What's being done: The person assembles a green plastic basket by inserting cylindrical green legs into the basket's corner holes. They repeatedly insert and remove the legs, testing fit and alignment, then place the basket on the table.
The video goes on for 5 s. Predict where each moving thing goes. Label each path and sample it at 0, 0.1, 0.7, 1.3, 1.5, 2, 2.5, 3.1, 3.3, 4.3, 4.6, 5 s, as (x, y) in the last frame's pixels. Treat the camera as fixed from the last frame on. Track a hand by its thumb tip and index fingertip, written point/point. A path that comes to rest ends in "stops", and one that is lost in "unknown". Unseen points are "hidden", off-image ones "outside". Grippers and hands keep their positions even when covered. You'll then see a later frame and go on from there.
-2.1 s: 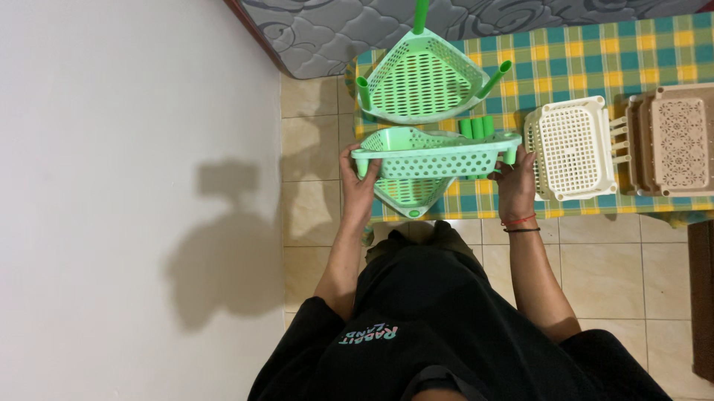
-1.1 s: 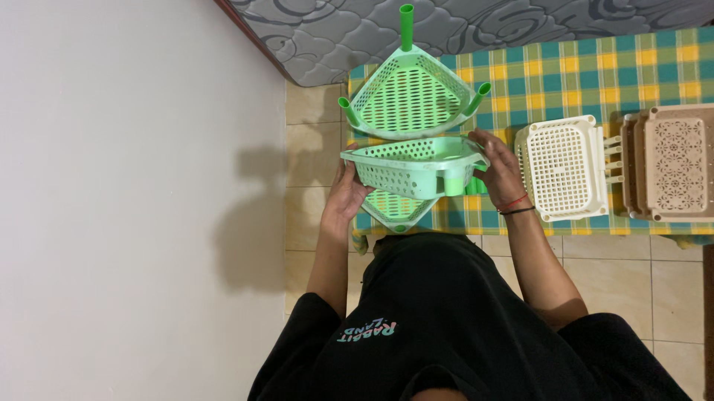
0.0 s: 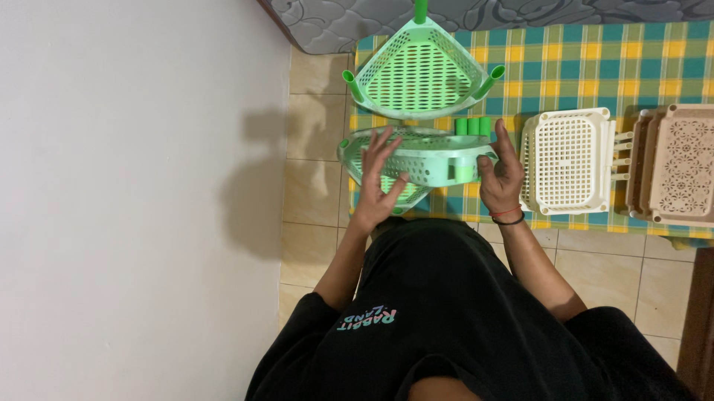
green triangular plastic basket: (430, 159) (433, 159) (442, 161) (434, 166) (435, 167) (441, 160) (427, 157) (426, 164) (423, 167) (428, 143) (430, 149) (430, 159)
left hand: (406, 175)/(400, 138) (417, 180)/(405, 138) (426, 195)/(399, 149) (374, 198)/(351, 146) (377, 193)/(350, 134) (411, 195)/(394, 144) (445, 191)/(465, 162) (420, 201)/(443, 201) (420, 203)/(434, 196) (396, 140)/(373, 101) (395, 143)/(379, 110) (387, 136)/(382, 119)
right hand: (480, 157)/(501, 125) (478, 156)/(498, 126) (478, 169)/(491, 132) (505, 169)/(529, 133) (499, 167)/(521, 154) (489, 171)/(522, 157) (454, 181)/(492, 159) (508, 162)/(493, 148) (498, 159)/(484, 146) (475, 151)/(508, 115) (480, 152)/(502, 123) (497, 174)/(518, 124)

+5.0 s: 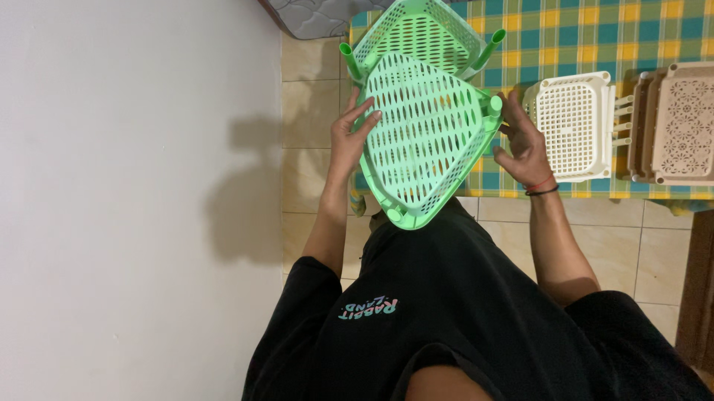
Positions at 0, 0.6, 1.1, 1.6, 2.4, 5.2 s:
green triangular plastic basket: (425, 136) (429, 130) (438, 111) (429, 112) (427, 107) hidden
left hand: (379, 116)/(373, 99) (353, 121)/(378, 99) (372, 125)/(377, 102) (378, 131)/(366, 112) (396, 153)/(378, 136) outside
right hand: (494, 147)/(513, 93) (492, 134)/(526, 82) (507, 117)/(519, 90) (499, 110)/(522, 80) (486, 131)/(504, 92) unknown

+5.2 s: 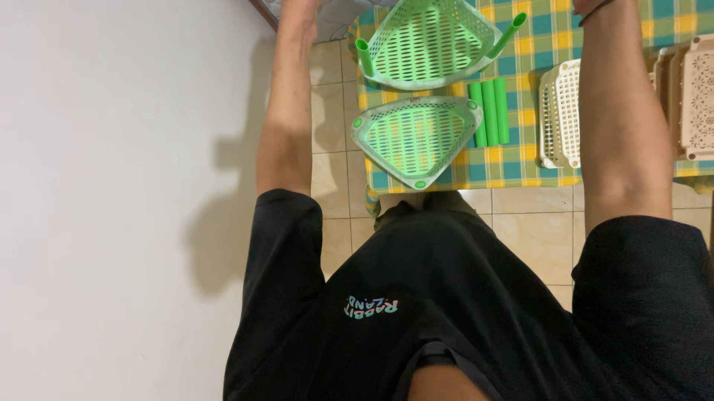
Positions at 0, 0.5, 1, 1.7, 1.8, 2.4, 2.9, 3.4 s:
green triangular plastic basket: hidden hidden outside (429, 13) (431, 14) (432, 29) (431, 33) (427, 29)

